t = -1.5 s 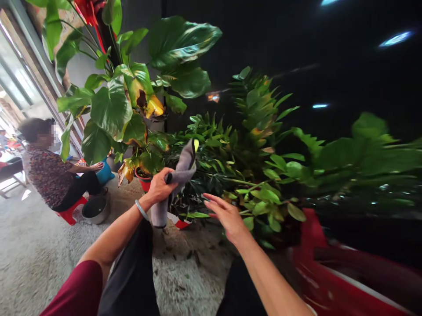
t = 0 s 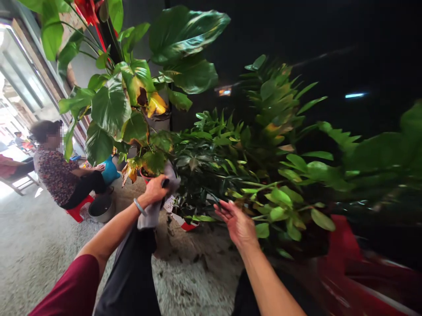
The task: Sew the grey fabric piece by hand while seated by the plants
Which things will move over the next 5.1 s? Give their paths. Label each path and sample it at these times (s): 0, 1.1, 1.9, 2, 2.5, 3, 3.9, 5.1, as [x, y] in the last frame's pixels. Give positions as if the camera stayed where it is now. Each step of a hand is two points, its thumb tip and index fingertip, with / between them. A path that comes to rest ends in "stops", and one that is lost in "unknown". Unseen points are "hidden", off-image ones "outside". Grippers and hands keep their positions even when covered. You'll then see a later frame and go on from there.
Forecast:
grey cloth: [162, 190] [191, 200] [209, 149] [202, 180] [186, 172] [157, 175] [164, 176] [202, 202]
left hand: [166, 187]/[166, 181] [185, 203]/[190, 196] [199, 163]/[207, 151] [197, 183]/[206, 175] [180, 180]/[188, 171] [161, 178]/[163, 172] [170, 171]/[164, 169] [195, 200]/[206, 195]
right hand: [227, 202]/[225, 204] [215, 205]/[220, 204] [214, 204]/[219, 204] [214, 205]/[219, 206] [211, 207]/[215, 206] [212, 208]/[218, 207] [213, 207]/[218, 206] [214, 209]/[220, 209]

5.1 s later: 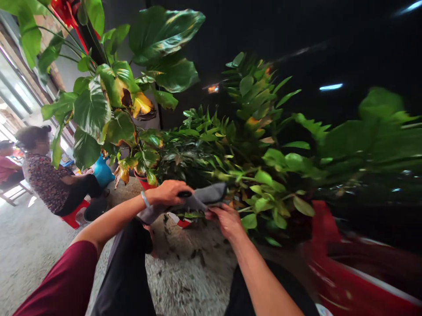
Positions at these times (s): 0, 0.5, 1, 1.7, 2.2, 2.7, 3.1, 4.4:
grey cloth: [191, 199] [182, 205] [174, 199] [165, 192] [173, 185] [185, 192] [199, 220] [217, 276]
left hand: [184, 197]/[194, 191] [183, 219]/[184, 200] [166, 201]/[164, 201] [158, 190]/[160, 190] stops
right hand: [204, 205]/[210, 204] [191, 215]/[190, 203] unknown

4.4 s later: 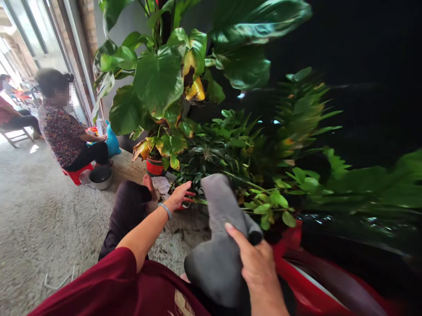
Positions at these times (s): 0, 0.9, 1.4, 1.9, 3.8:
grey cloth: [223, 241] [205, 221] [205, 212] [214, 198] [211, 228]
right hand: [224, 223]/[230, 217] [206, 200]/[209, 198] [203, 188]/[203, 183] [207, 179]/[208, 169] [217, 206]/[212, 198]

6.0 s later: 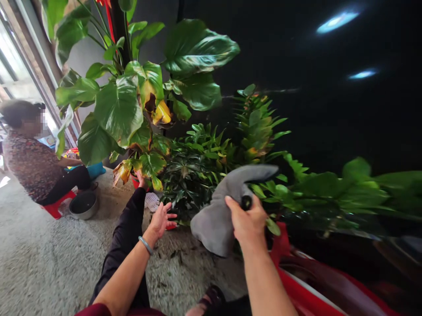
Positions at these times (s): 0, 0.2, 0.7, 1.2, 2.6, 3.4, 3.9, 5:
grey cloth: hidden [200, 253] [193, 262] [202, 269] [174, 242] [153, 204] [154, 198] [174, 179]
left hand: [160, 203]/[171, 203] [159, 204]/[168, 203] [160, 204]/[170, 205] [164, 206]/[171, 204] [177, 228]/[167, 201] [161, 186]/[161, 166] [162, 183]/[164, 164] [181, 174]/[186, 155]

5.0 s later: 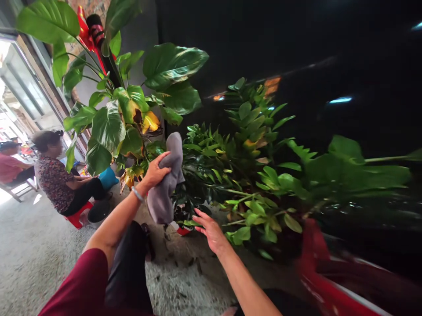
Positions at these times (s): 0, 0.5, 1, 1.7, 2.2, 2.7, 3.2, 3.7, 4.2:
grey cloth: [166, 180] [178, 176] [163, 178] [167, 231] [173, 239] [164, 198] [159, 194] [156, 190] [155, 193]
left hand: [171, 175]/[174, 158] [181, 176]/[189, 160] [166, 174]/[170, 158] [174, 224]/[177, 206] [173, 241]/[174, 216] [167, 194]/[167, 181] [163, 194]/[162, 180] [159, 190]/[157, 180] [158, 189]/[155, 177]
right hand: [194, 216]/[192, 210] [195, 217]/[192, 211] [194, 218]/[192, 212] [186, 220]/[184, 215] [177, 210]/[177, 206] [190, 215]/[190, 210] [185, 213]/[185, 206] [184, 218]/[185, 208] [185, 220]/[185, 210]

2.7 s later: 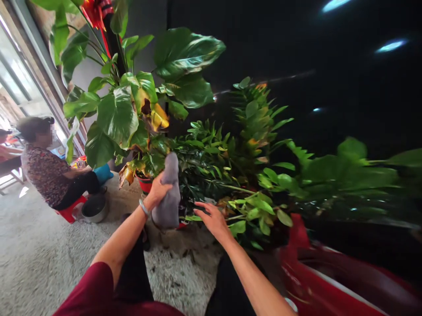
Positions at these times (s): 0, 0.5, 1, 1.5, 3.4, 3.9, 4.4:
grey cloth: [168, 193] [163, 189] [160, 186] [160, 188] [185, 197] [184, 213] [182, 210]
left hand: [172, 190]/[171, 177] [168, 190]/[167, 175] [164, 186]/[162, 175] [164, 184]/[160, 171] [186, 203]/[193, 189] [184, 212]/[195, 201] [181, 210]/[191, 199]
right hand: [195, 211]/[194, 205] [190, 209]/[189, 201] [190, 213]/[189, 204] [190, 215]/[188, 206] [201, 241]/[196, 231] unknown

